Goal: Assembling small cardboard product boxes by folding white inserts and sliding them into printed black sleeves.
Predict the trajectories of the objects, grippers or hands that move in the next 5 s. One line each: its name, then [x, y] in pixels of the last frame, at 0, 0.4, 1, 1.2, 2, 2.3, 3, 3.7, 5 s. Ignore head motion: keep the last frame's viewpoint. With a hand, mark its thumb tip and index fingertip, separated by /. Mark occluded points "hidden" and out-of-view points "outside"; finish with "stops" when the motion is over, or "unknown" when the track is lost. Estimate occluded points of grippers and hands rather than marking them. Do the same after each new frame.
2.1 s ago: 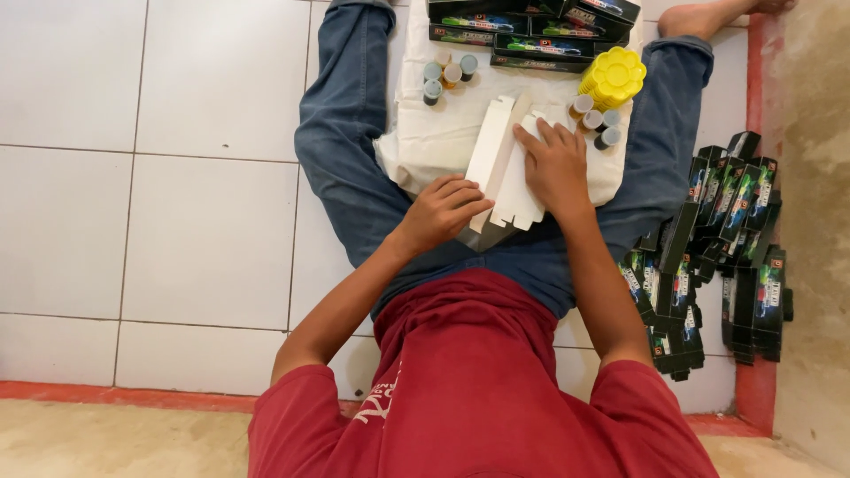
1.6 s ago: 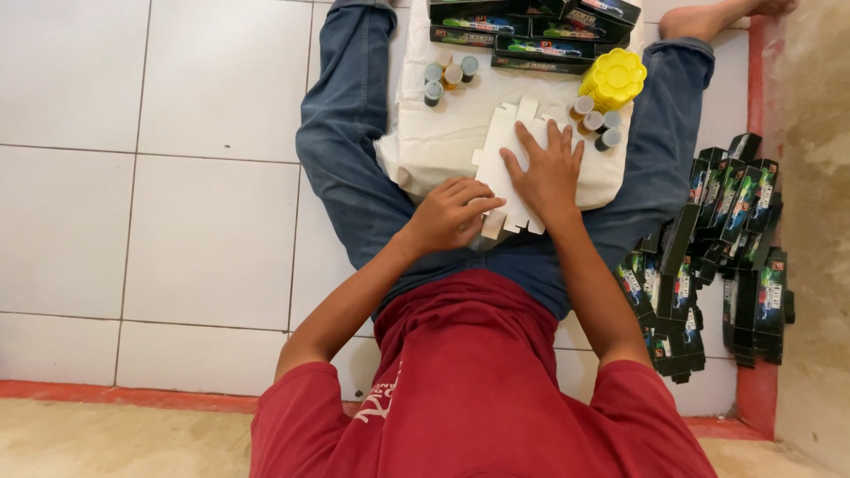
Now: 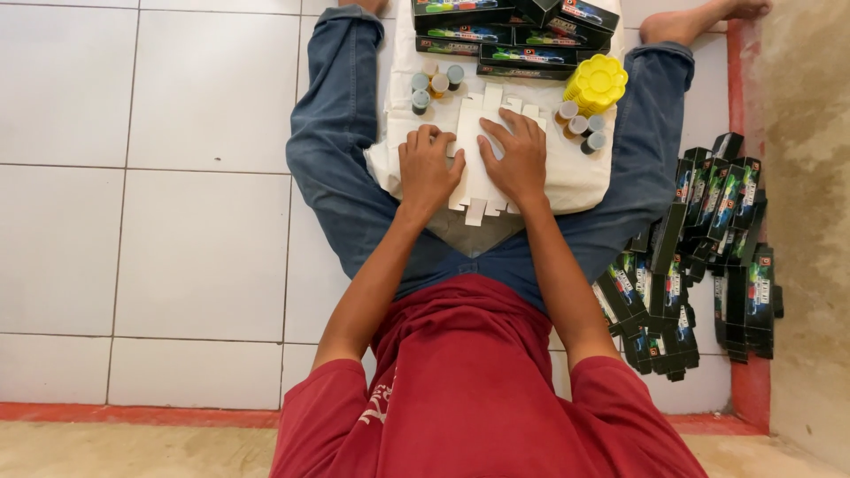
left hand: [461, 153]/[453, 141] [463, 151]/[460, 137] [464, 151]/[472, 135] [468, 152]/[471, 125] [467, 165]/[469, 125] [471, 168]/[468, 124] [473, 165]/[472, 120] [468, 166]/[464, 129] [460, 146]/[463, 135]
right hand: [481, 137]/[482, 123] [479, 139]/[479, 125] [478, 137]/[476, 130] [475, 147]/[471, 135] [476, 147]/[470, 139] [475, 147]/[469, 139] [477, 147]/[472, 138] [476, 148]/[471, 140] [480, 137]/[475, 132]

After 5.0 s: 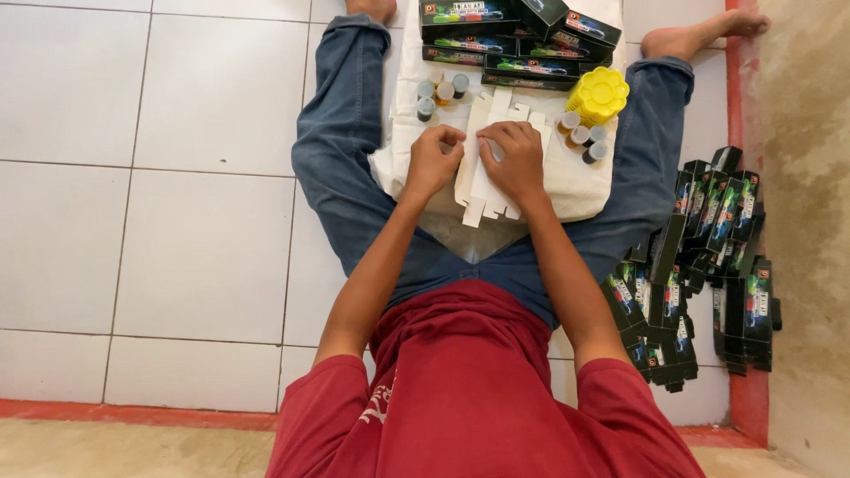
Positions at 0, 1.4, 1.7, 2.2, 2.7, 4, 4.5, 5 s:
left hand: [462, 149]/[465, 138] [463, 147]/[463, 136] [463, 146]/[461, 129] [461, 146]/[461, 129] [461, 153]/[473, 137] [480, 175]/[472, 141] [485, 179]/[472, 140] [482, 184]/[474, 140]

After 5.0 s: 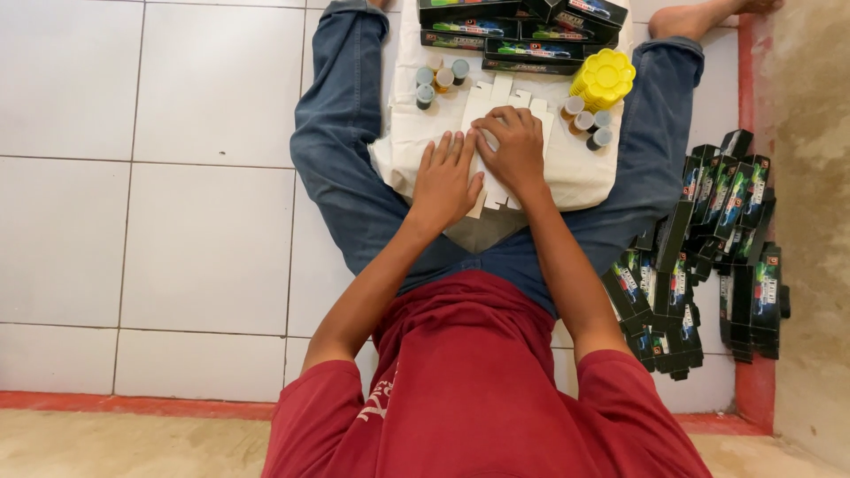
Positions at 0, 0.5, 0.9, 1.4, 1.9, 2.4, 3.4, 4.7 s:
left hand: [481, 175]/[472, 131] [478, 183]/[468, 140] [481, 142]/[472, 104] [490, 109]/[482, 90] [488, 104]/[495, 81] [499, 112]/[501, 84] [467, 96]/[480, 82] [485, 89]/[490, 84]
right hand: [477, 132]/[475, 126] [477, 130]/[474, 125] [483, 126]/[479, 124] [492, 123]/[487, 117] [481, 128]/[505, 79] [480, 125]/[513, 78] [540, 107]/[562, 78] [526, 90]/[515, 84]

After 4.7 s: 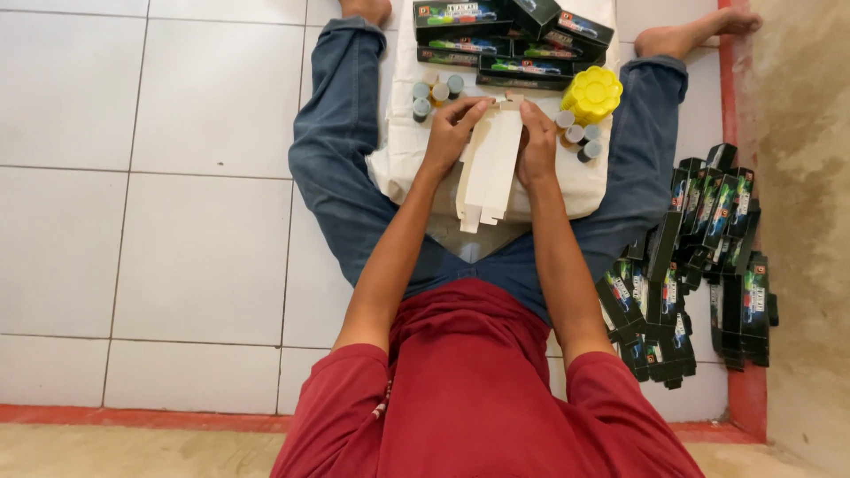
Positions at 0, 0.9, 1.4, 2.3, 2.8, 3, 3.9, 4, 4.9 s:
left hand: [485, 102]/[490, 98] [485, 104]/[489, 103] [479, 104]/[488, 104] [482, 102]/[489, 99] [485, 104]/[489, 97] [487, 107]/[492, 99] [493, 117]/[492, 92] [493, 114]/[480, 76] [487, 111]/[493, 102]
right hand: [525, 104]/[514, 98] [519, 108]/[508, 97] [517, 109]/[505, 101] [514, 107]/[503, 100] [506, 111]/[496, 104] [502, 112]/[494, 105] [502, 111]/[498, 102] stops

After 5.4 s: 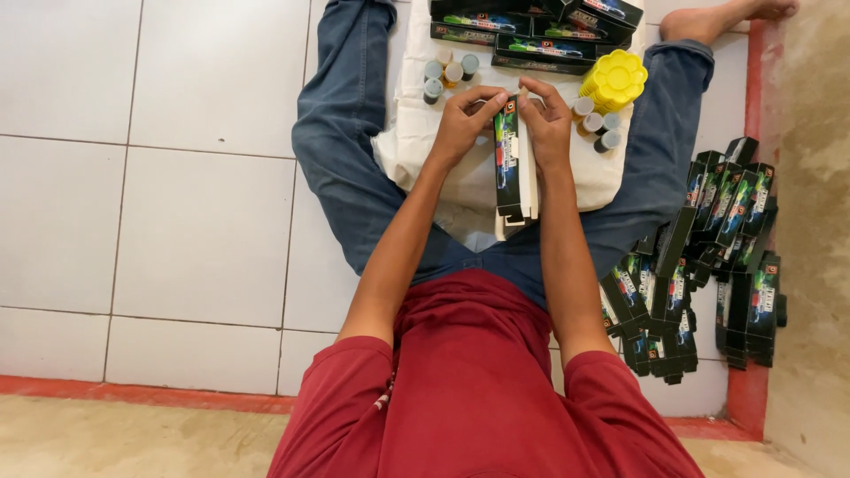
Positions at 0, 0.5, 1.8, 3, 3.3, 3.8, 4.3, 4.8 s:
white and black folding cardboard box: [513, 159] [515, 162] [502, 161] [499, 160] [498, 162] [499, 162] [493, 38] [502, 108]
left hand: [502, 100]/[508, 96] [502, 101]/[509, 101] [501, 100]/[508, 104] [502, 103]/[495, 103] [502, 105]/[495, 105] [501, 102]/[493, 103] [421, 67]/[392, 32] [490, 184]/[466, 141]
right hand: [519, 104]/[523, 80] [518, 106]/[520, 97] [513, 112]/[515, 103] [512, 114]/[511, 105] [512, 115]/[512, 102] [512, 114]/[511, 108] [565, 86]/[529, 83] [551, 93]/[529, 88]

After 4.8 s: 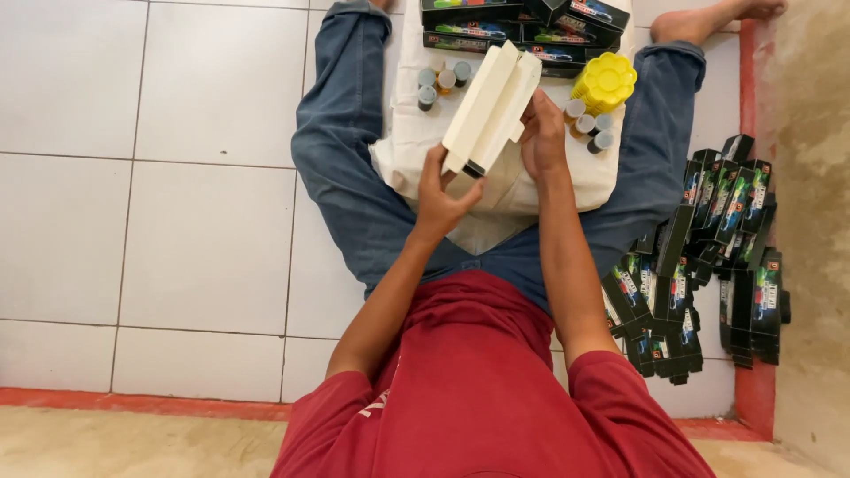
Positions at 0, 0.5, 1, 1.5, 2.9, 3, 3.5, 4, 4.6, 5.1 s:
white and black folding cardboard box: [491, 110] [490, 132] [489, 141] [488, 138] [491, 142] stops
left hand: [483, 186]/[457, 144] [460, 131]/[458, 87] [479, 110]/[489, 93] [485, 96]/[488, 90] [487, 110]/[490, 113] [488, 111]/[491, 115] [488, 113]/[493, 111] [494, 111]/[494, 124] [499, 116]/[499, 117] [501, 115]/[500, 115]
right hand: [539, 94]/[517, 89] [529, 106]/[528, 65] [523, 103]/[509, 78] [514, 101]/[503, 86] [527, 101]/[516, 97] [525, 103]/[514, 99] [514, 104]/[507, 95] [505, 105]/[510, 94] stops

